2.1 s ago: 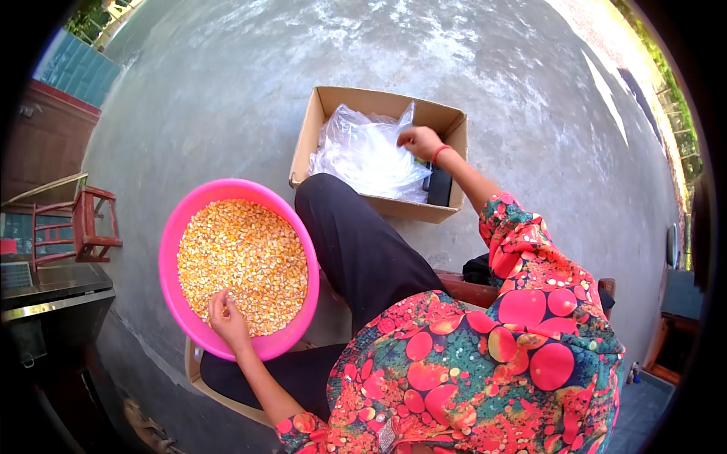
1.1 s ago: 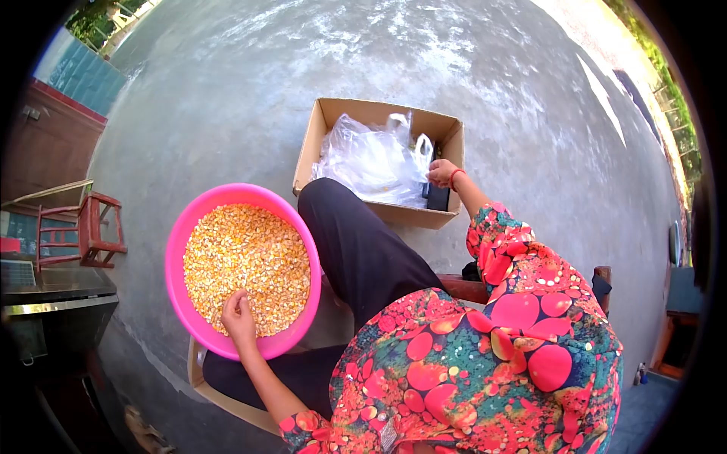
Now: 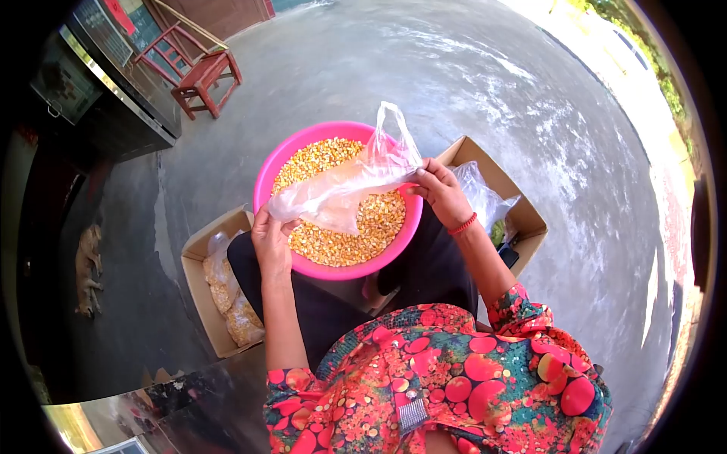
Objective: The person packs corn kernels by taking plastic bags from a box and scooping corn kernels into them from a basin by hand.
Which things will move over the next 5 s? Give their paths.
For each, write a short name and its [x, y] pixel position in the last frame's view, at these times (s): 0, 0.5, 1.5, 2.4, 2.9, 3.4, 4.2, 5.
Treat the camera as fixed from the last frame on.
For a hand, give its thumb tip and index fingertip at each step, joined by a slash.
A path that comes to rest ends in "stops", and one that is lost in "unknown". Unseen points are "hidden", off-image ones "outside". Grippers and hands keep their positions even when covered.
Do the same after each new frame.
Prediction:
clear plastic bag: [346, 185] [332, 212] [341, 232] [338, 238] [350, 242] [363, 239] [367, 215] [351, 250]
left hand: [279, 209]/[279, 198] [304, 227]/[271, 209] [324, 225]/[316, 210] [309, 248]/[301, 222] [288, 238]/[308, 228] [342, 251]/[325, 229] [344, 230]/[345, 230] [338, 257]/[343, 247]
right hand: [419, 171]/[413, 171] [401, 213]/[397, 212] [366, 207]/[369, 209] [390, 216]/[385, 210] [397, 210]/[383, 207] [393, 217]/[392, 225] [379, 258]/[366, 259] [379, 247]/[369, 228]

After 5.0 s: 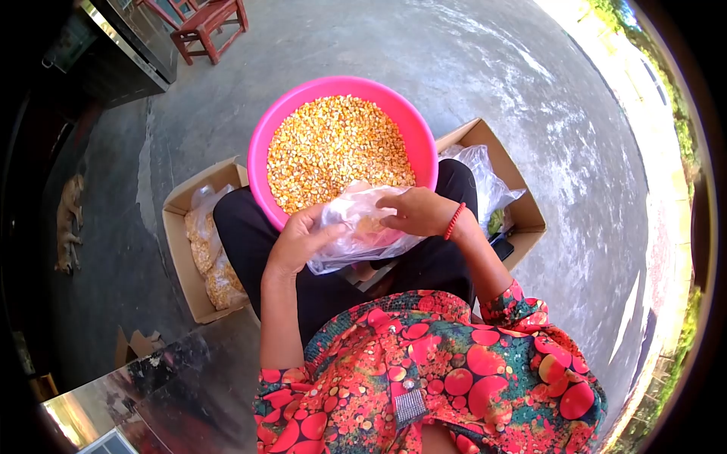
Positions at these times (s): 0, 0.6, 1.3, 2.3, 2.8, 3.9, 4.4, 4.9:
clear plastic bag: [358, 224] [339, 216] [342, 193] [350, 215] [348, 208] [350, 204] stops
handful of corn kernels: hidden hidden hidden hidden [361, 146] hidden [384, 162] [386, 145]
left hand: [344, 230]/[350, 220] [326, 185]/[323, 164] [304, 183]/[300, 153] [326, 197]/[327, 184] [321, 192]/[319, 175] [322, 193]/[323, 179] [316, 196]/[319, 179] [312, 190]/[312, 173]
right hand: [388, 224]/[378, 200] [349, 198]/[343, 184] [344, 235]/[336, 233] [331, 160]/[332, 155] [355, 126]/[347, 132] [388, 162]/[380, 152] [378, 160]/[377, 160] [381, 127]/[376, 138]

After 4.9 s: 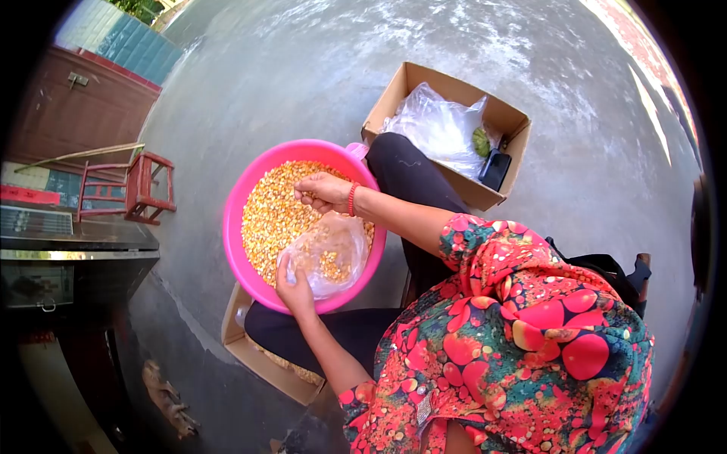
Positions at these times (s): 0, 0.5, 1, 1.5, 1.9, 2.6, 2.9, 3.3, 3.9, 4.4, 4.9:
handful of corn kernels: [310, 196] [314, 246] hidden hidden hidden [292, 215] [297, 253] [304, 232] [315, 203] hidden hidden
right hand: [294, 187]/[297, 199] [306, 257]/[308, 256] [532, 453]/[459, 414] [256, 221]/[257, 222] [319, 213]/[315, 209] [278, 212]/[282, 219] [293, 263]/[294, 260] [325, 208]/[325, 202] [300, 201]/[303, 209] [304, 258]/[298, 255] [398, 163]/[399, 151]

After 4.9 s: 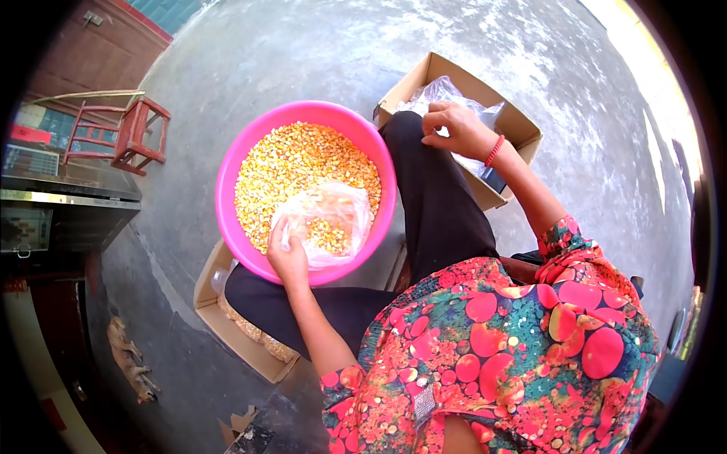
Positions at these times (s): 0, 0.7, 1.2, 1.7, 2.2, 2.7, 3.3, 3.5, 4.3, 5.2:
handful of corn kernels: hidden hidden [333, 165] [300, 194] [316, 181] [327, 172] [314, 204] [318, 196] [327, 176] [328, 172]
right hand: [429, 143]/[433, 131] [336, 156]/[331, 152] [325, 161]/[325, 170] [282, 189]/[288, 201] [328, 149]/[321, 141] [316, 177]/[325, 180] [309, 216]/[306, 222] [313, 221]/[306, 228] [317, 179]/[321, 184] [326, 174]/[320, 167]

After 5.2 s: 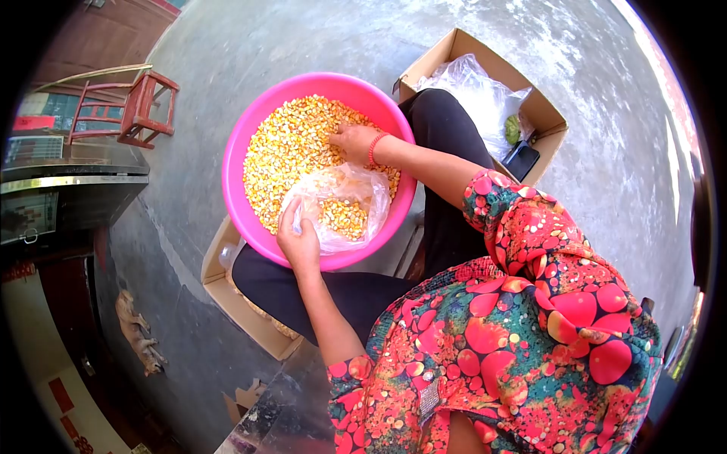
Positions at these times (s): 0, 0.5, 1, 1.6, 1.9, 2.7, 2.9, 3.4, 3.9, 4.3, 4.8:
clear plastic bag: [339, 207] [339, 206] [339, 207] [339, 208] [339, 207] [339, 206] [338, 210] [339, 209] [339, 216] [336, 204] [327, 192]
right hand: [339, 151]/[333, 143] [326, 148]/[325, 153] [317, 181]/[309, 190] [343, 170]/[341, 166] [324, 145]/[325, 153] [339, 142]/[330, 138] [338, 168]/[335, 160] [325, 136]/[332, 143] [302, 205]/[303, 204] [342, 165]/[336, 167] [334, 128]/[330, 121]

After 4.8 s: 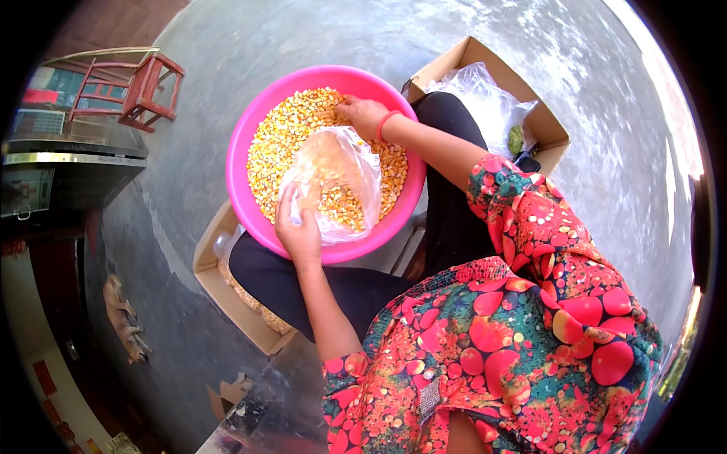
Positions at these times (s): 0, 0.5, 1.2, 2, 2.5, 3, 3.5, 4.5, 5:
handful of corn kernels: hidden [344, 112] hidden hidden hidden [309, 136] [315, 127] [325, 110] hidden
right hand: [343, 122]/[340, 115] [331, 105]/[330, 118] [343, 124]/[350, 119] [353, 116]/[348, 116] [342, 149]/[338, 146] [297, 127]/[290, 139] [340, 125]/[337, 121] [314, 98]/[308, 108] [312, 122]/[311, 122]

